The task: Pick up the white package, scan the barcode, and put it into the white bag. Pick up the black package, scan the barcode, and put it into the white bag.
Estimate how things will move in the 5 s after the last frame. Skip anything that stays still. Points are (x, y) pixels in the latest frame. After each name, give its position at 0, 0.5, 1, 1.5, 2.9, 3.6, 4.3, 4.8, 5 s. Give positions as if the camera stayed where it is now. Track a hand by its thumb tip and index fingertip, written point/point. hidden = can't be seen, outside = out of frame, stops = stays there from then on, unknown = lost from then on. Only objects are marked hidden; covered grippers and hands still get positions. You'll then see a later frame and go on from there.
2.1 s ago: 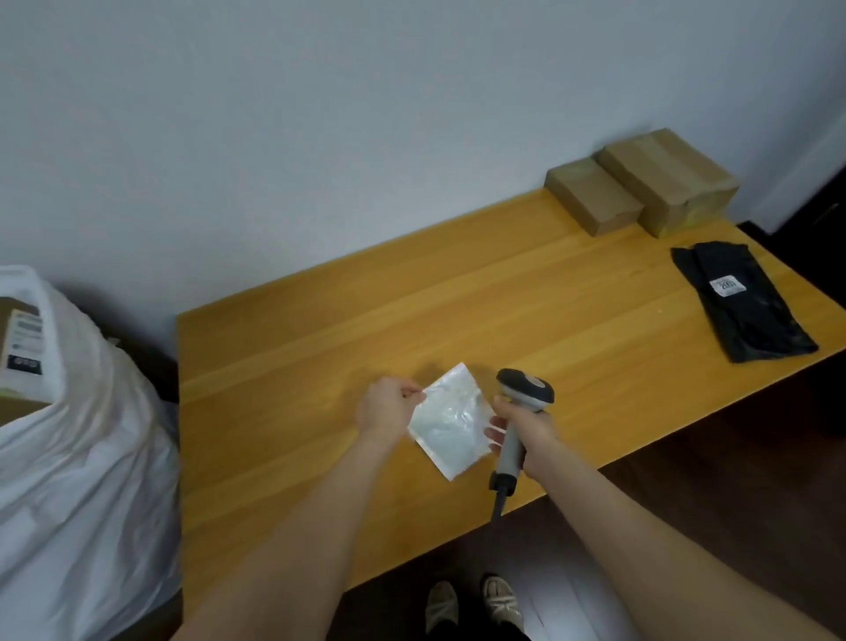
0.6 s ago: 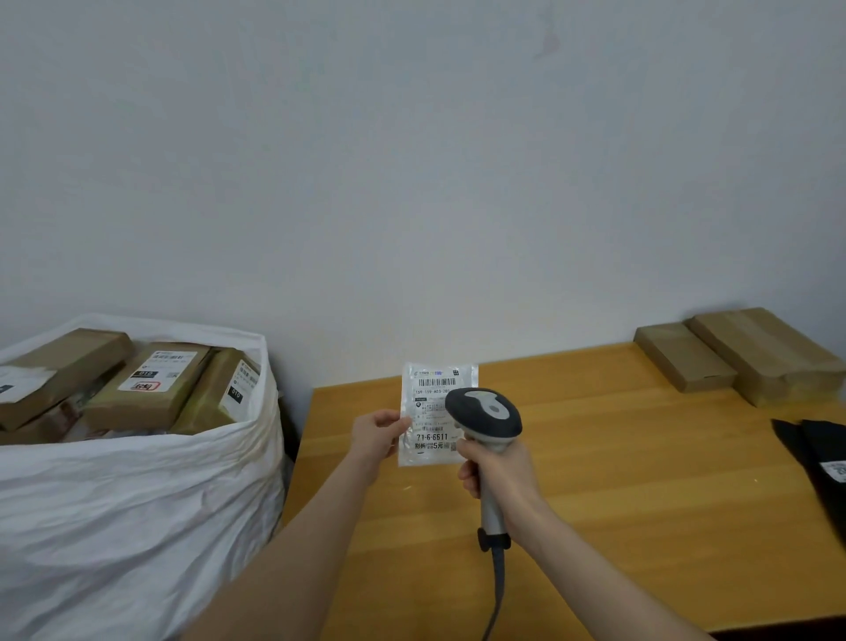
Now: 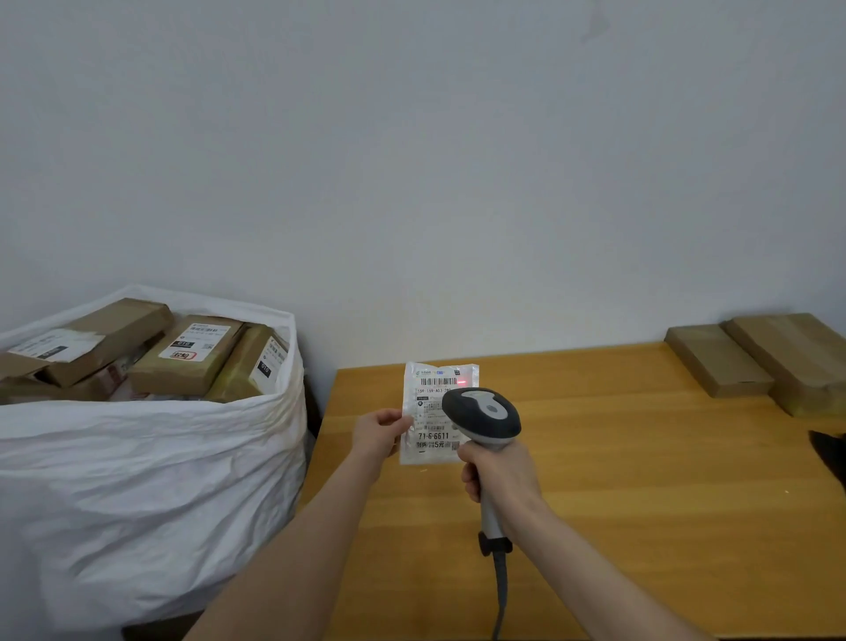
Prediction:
small white package: (438, 414) (362, 393) (197, 321) (273, 368) hidden hidden hidden (274, 369) (274, 369)
black plastic package: (833, 453) hidden hidden hidden outside outside (835, 439) (545, 438) (500, 431)
gray handheld barcode scanner: (485, 444) (401, 409) (286, 339) (320, 357) outside outside (842, 436) (576, 390) (543, 389)
left hand: (410, 421)/(410, 420) (334, 408)/(334, 409) (148, 320)/(148, 322) (251, 322)/(256, 313) outside outside (663, 353)/(665, 364) (486, 391)/(482, 374) (456, 401)/(454, 395)
right hand: (462, 460)/(462, 464) (373, 426)/(373, 428) (264, 343)/(263, 346) (303, 358)/(300, 362) outside outside (797, 451)/(821, 451) (558, 409)/(570, 404) (524, 404)/(536, 400)

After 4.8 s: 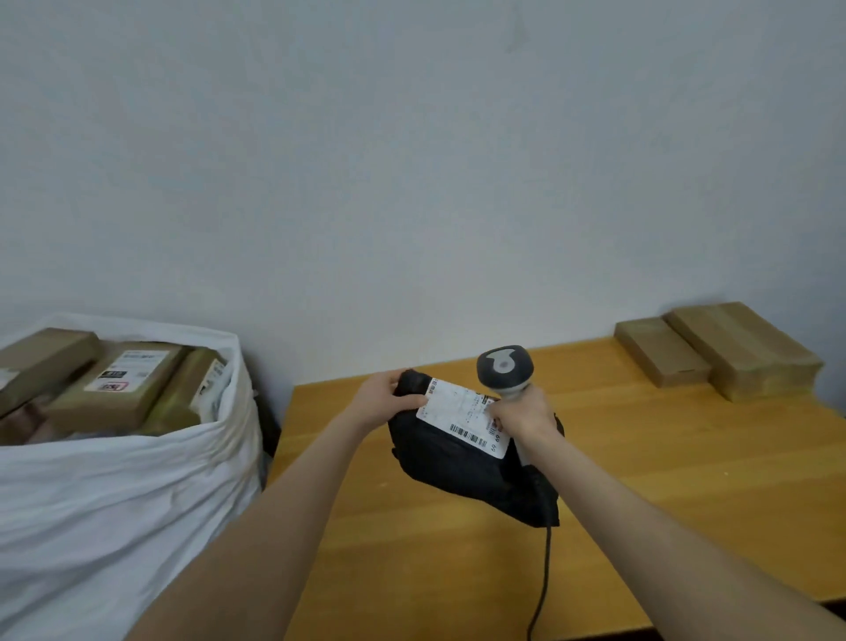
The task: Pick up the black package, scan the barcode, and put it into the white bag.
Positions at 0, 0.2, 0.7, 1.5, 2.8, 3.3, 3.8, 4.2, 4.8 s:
black plastic package: (472, 447) (454, 450) (407, 403) (385, 403) (322, 345) (136, 370) (151, 388) (111, 403) (122, 389)
gray handheld barcode scanner: (512, 394) (481, 395) (445, 414) (394, 433) (319, 362) (173, 356) (245, 364) (189, 310) (309, 338)
left hand: (425, 401)/(423, 384) (398, 413)/(397, 407) (344, 394)/(342, 398) (318, 394)/(316, 397) (233, 345)/(232, 347) (3, 360)/outside (137, 382)/(148, 375) (117, 378)/(123, 387) (195, 301)/(195, 297)
right hand: (497, 414)/(505, 408) (465, 411)/(474, 407) (420, 419)/(425, 426) (376, 445)/(374, 449) (294, 372)/(297, 379) (151, 367)/(148, 374) (205, 369)/(237, 373) (169, 330)/(173, 322) (286, 329)/(291, 335)

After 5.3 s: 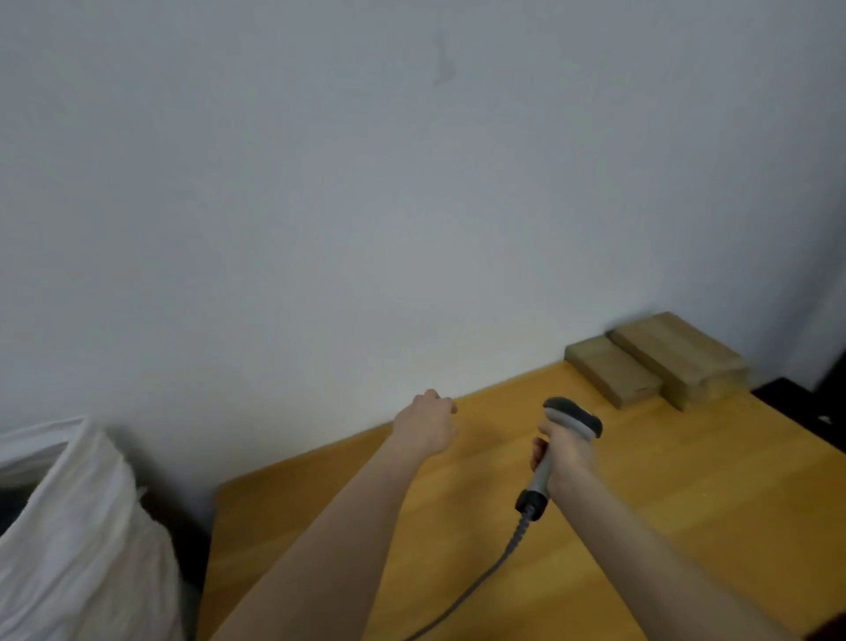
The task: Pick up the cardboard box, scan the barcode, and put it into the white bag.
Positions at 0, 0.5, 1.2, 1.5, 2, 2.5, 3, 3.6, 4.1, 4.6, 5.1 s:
small flat cardboard box: (612, 370) (612, 370) (612, 370) (614, 365) (603, 380) (585, 391) (518, 377) (442, 436) (437, 458) (435, 477) (429, 490)
gray handheld barcode scanner: (563, 440) (719, 441) (703, 408) (687, 389) (662, 384) (645, 393) (586, 390) (527, 425) (513, 458) (500, 500) (494, 512)
left hand: (455, 421)/(453, 401) (613, 422)/(601, 402) (611, 395)/(620, 375) (646, 397)/(634, 371) (588, 393)/(587, 387) (568, 401)/(557, 395) (481, 394)/(480, 372) (422, 413)/(423, 403) (411, 469)/(402, 448) (414, 494)/(396, 468) (409, 506)/(390, 482)
right hand: (536, 428)/(534, 438) (687, 429)/(686, 437) (679, 405)/(682, 410) (664, 388)/(668, 392) (643, 376)/(653, 378) (626, 381)/(623, 389) (568, 369)/(560, 381) (497, 409)/(497, 417) (481, 460)/(487, 455) (464, 497)/(467, 516) (464, 520)/(460, 533)

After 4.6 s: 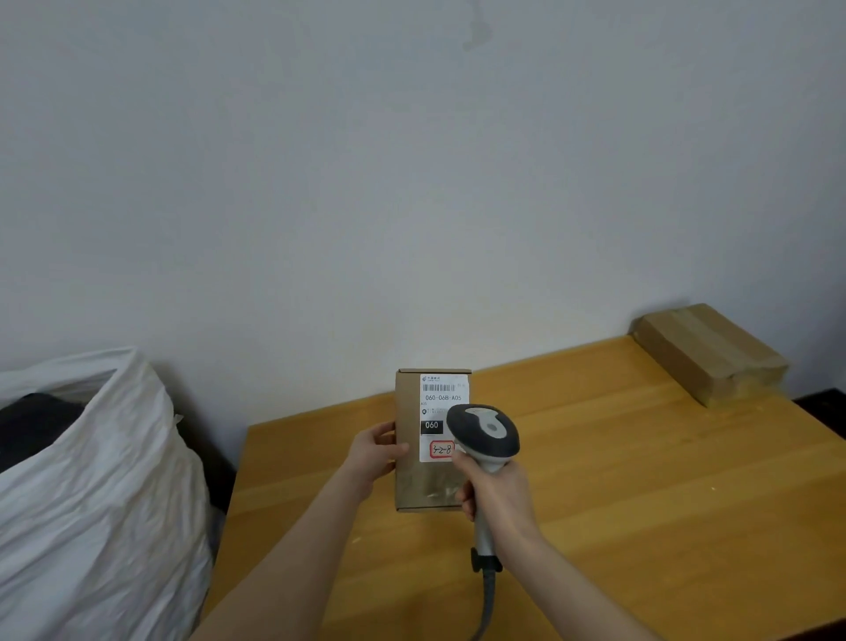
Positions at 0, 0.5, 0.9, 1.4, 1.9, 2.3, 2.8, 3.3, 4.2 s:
small flat cardboard box: (432, 439) (426, 451) (425, 451) (426, 449) (422, 450) (420, 450) (389, 449) (17, 379) outside
gray handheld barcode scanner: (485, 460) (478, 470) (472, 474) (472, 469) (469, 469) (466, 471) (439, 458) (208, 392) (192, 395)
left hand: (409, 451)/(396, 427) (404, 461)/(389, 439) (402, 461)/(387, 439) (403, 459)/(388, 438) (399, 460)/(385, 440) (397, 461)/(382, 439) (362, 461)/(346, 440) outside (61, 348)/(69, 329)
right hand: (451, 453)/(453, 471) (449, 473)/(444, 486) (443, 481)/(441, 497) (442, 474)/(438, 485) (439, 472)/(434, 487) (437, 476)/(432, 491) (402, 468)/(405, 471) (174, 407)/(179, 408) (162, 388)/(172, 399)

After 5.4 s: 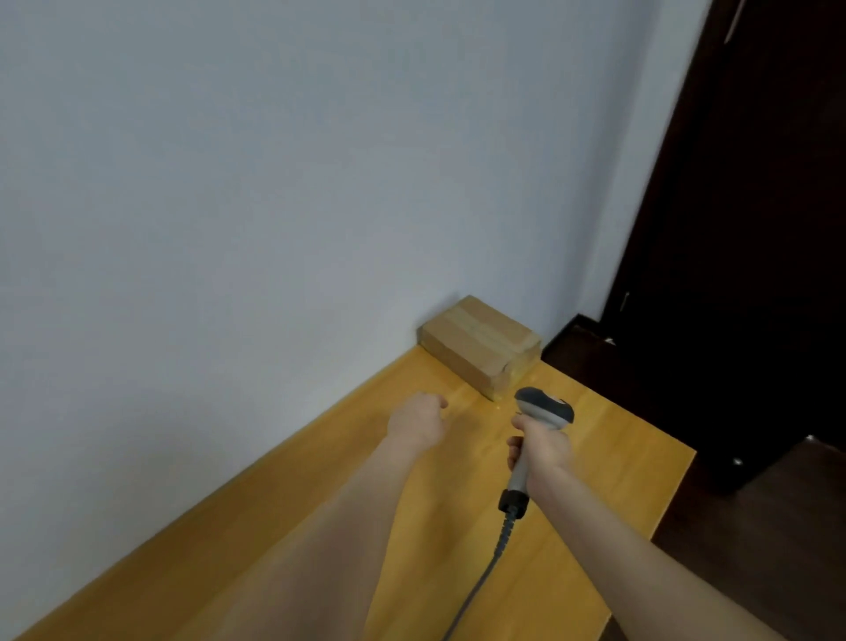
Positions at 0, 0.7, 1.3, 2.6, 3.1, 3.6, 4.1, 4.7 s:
large cardboard box with yellow tape: (478, 345) (488, 330) (483, 367) (192, 581) outside outside outside outside
gray handheld barcode scanner: (537, 431) (569, 377) (539, 359) (297, 555) (229, 616) (192, 637) outside outside
left hand: (444, 418)/(443, 398) (518, 378)/(503, 349) (447, 361)/(440, 350) outside/(109, 613) outside outside outside outside
right hand: (511, 425)/(511, 437) (548, 377)/(552, 382) (521, 353)/(529, 362) (257, 547)/(269, 558) (170, 638)/outside outside outside outside

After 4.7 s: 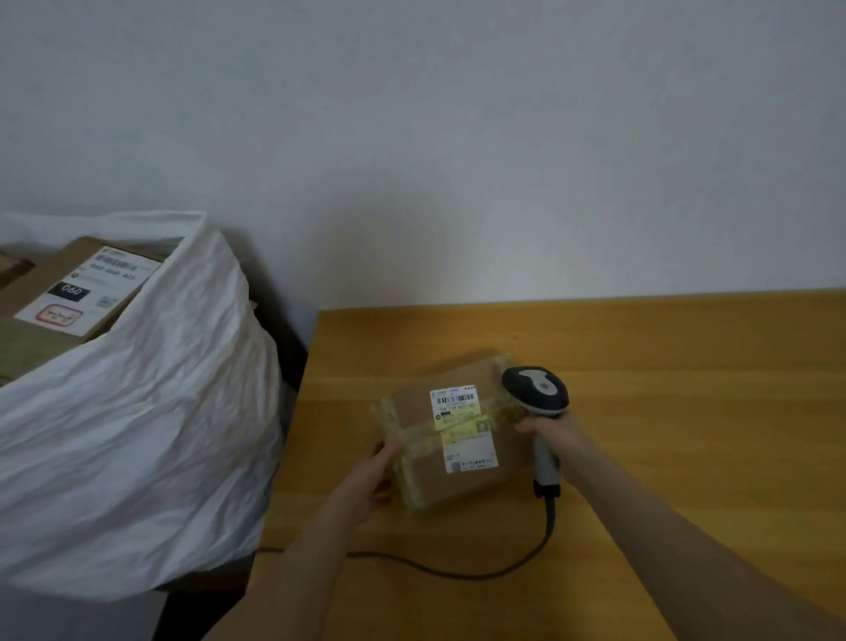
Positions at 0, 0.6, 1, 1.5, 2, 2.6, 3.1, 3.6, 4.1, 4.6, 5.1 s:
large cardboard box with yellow tape: (456, 432) (472, 384) (489, 387) (486, 390) (480, 385) (380, 313) outside outside outside outside outside
gray handheld barcode scanner: (539, 412) (579, 414) (553, 452) (554, 464) (554, 464) (498, 383) (269, 257) (185, 328) (127, 282) (102, 276) (138, 252)
left hand: (408, 440)/(397, 443) (408, 397)/(392, 376) (418, 407)/(405, 380) (419, 410)/(404, 382) (416, 409)/(400, 382) (309, 369)/(303, 367) outside outside outside outside outside
right hand: (513, 430)/(520, 417) (538, 416)/(550, 415) (516, 466)/(515, 467) (518, 479)/(509, 476) (516, 482)/(510, 484) (460, 390)/(465, 407) (203, 253)/(239, 258) (121, 320)/(170, 325) (94, 307)/(104, 297) (68, 304)/(83, 293) (95, 260)/(114, 273)

